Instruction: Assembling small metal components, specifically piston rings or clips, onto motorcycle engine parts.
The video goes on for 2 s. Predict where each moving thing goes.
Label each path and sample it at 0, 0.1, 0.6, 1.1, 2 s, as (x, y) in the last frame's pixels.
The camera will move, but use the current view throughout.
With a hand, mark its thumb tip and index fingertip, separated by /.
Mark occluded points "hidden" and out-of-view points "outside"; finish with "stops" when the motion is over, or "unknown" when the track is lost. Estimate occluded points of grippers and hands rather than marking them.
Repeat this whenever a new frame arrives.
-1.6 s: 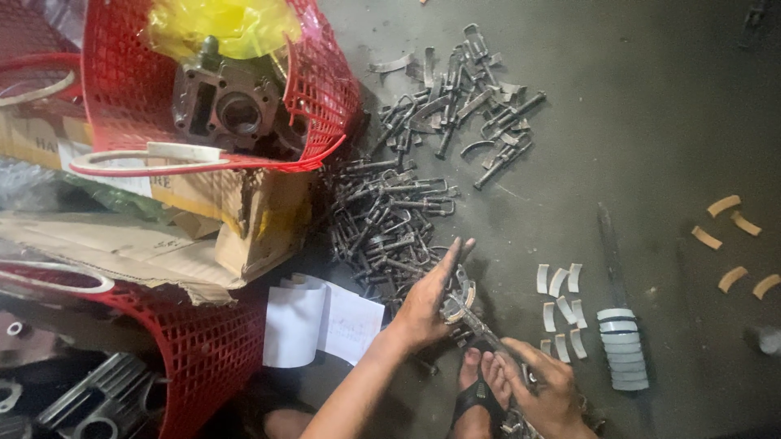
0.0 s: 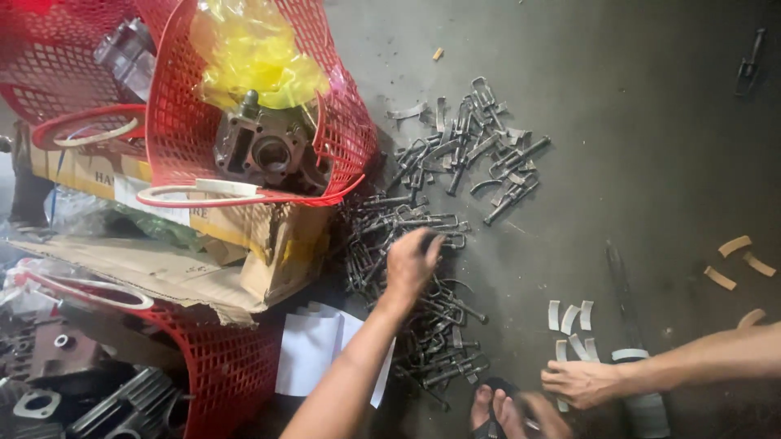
dark metal rod with loop bracket: hidden (501, 391) (494, 304) (485, 308) hidden
curved metal clip: (427, 243) (442, 223) (442, 174) hidden hidden
small dark metal part: hidden hidden hidden (414, 271) (472, 254)
left hand: (442, 237)/(436, 232) (454, 219)/(443, 217) (445, 179)/(436, 174) (420, 272)/(422, 265) (484, 252)/(481, 244)

